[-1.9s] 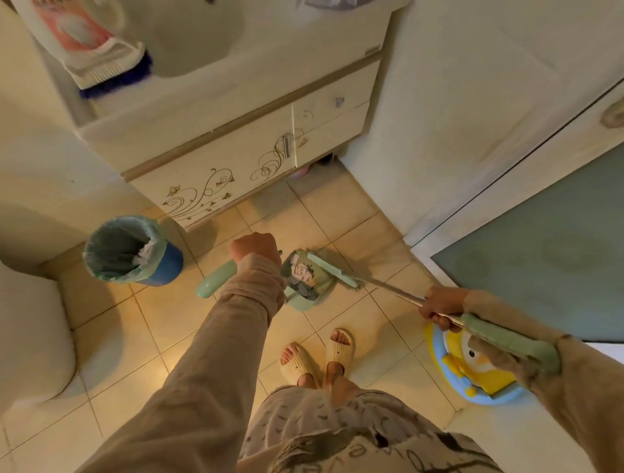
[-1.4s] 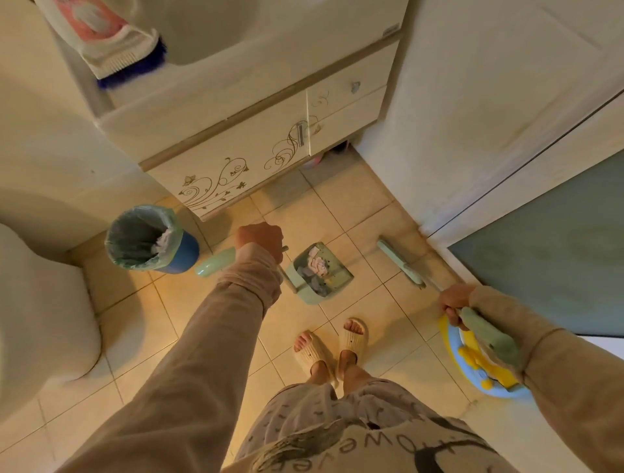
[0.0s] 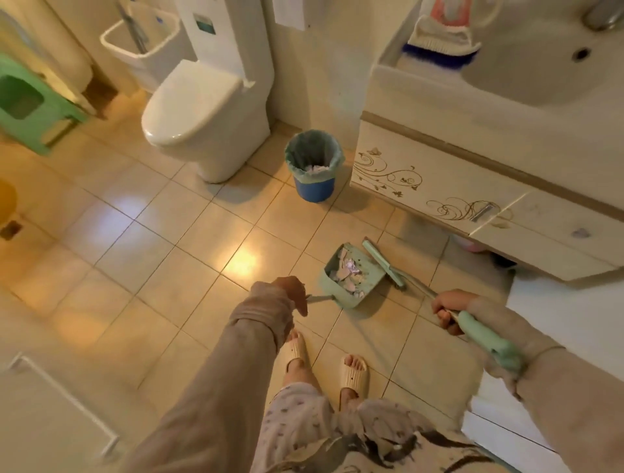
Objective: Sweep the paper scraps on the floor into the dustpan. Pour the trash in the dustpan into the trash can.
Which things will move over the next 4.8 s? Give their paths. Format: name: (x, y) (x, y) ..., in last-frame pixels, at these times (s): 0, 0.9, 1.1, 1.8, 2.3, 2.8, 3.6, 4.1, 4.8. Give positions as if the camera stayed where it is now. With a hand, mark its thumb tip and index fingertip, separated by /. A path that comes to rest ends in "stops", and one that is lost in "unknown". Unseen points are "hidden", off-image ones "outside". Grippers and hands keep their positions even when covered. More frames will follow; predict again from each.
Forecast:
green long-handled dustpan: (350, 276) (249, 233) (238, 205) (246, 139) (246, 114) (287, 124) (256, 93) (274, 116) (262, 110)
green broom with metal pole: (384, 263) (319, 245) (313, 227) (315, 227) (305, 231) (306, 229) (309, 234) (306, 230) (304, 228)
pile of paper scraps: (349, 272) (264, 229) (252, 208) (256, 153) (265, 132) (306, 141) (287, 126) (300, 153) (291, 151)
left hand: (300, 314)/(301, 304) (211, 286)/(218, 281) (209, 265)/(213, 262) (231, 226)/(234, 224) (233, 208)/(231, 200) (235, 221)/(232, 212) (220, 204)/(212, 193) (217, 205)/(215, 196) (200, 200)/(199, 196)
right hand: (439, 313)/(439, 312) (372, 277)/(373, 274) (358, 260)/(357, 256) (348, 247)/(346, 244) (336, 223)/(332, 217) (335, 237)/(337, 231) (340, 245)/(342, 239) (338, 245)/(339, 238) (334, 244)/(338, 237)

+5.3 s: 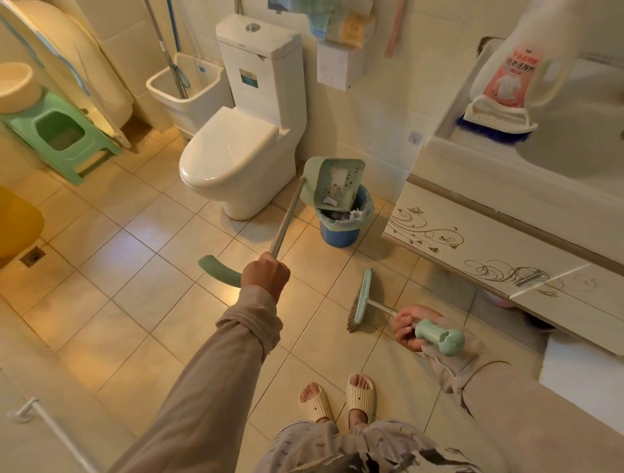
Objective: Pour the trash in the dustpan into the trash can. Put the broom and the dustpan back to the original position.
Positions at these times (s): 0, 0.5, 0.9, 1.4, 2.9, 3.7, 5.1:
green long-handled dustpan: (333, 183) (339, 193) (348, 200) (315, 184) (238, 329) (95, 312) outside
green broom with metal pole: (362, 298) (362, 300) (362, 299) (358, 304) (264, 299) (108, 287) outside
left hand: (271, 273)/(266, 262) (251, 276)/(253, 267) (255, 281)/(256, 272) (249, 287)/(249, 273) (197, 357)/(191, 352) (41, 311)/(44, 310) outside
right hand: (395, 322)/(401, 317) (394, 324)/(401, 320) (397, 330)/(403, 324) (393, 326)/(400, 322) (288, 304)/(283, 304) (129, 269)/(117, 267) outside

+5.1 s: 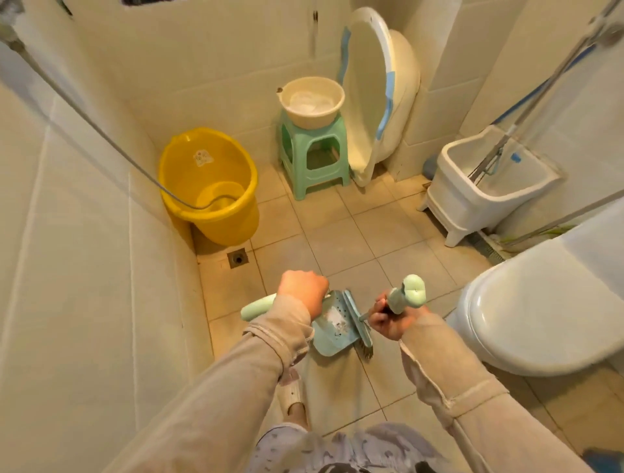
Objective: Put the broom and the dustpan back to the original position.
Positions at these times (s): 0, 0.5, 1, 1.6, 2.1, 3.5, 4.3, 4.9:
green long-handled dustpan: (335, 323) (333, 240) (371, 190) (400, 144) (434, 139) (532, 145) (549, 152) (560, 143)
green broom with metal pole: (358, 321) (344, 221) (388, 166) (416, 106) (452, 102) (535, 116) (553, 114) (566, 111)
left hand: (311, 291)/(313, 288) (326, 197)/(329, 200) (376, 148)/(377, 151) (421, 107)/(425, 114) (471, 108)/(472, 114) (604, 119)/(603, 130) outside (613, 112)/outside
right hand: (383, 293)/(387, 298) (369, 222)/(367, 219) (414, 161)/(418, 147) (437, 117)/(433, 103) (476, 106)/(479, 100) (558, 136)/(560, 124) (581, 127)/(580, 116) outside

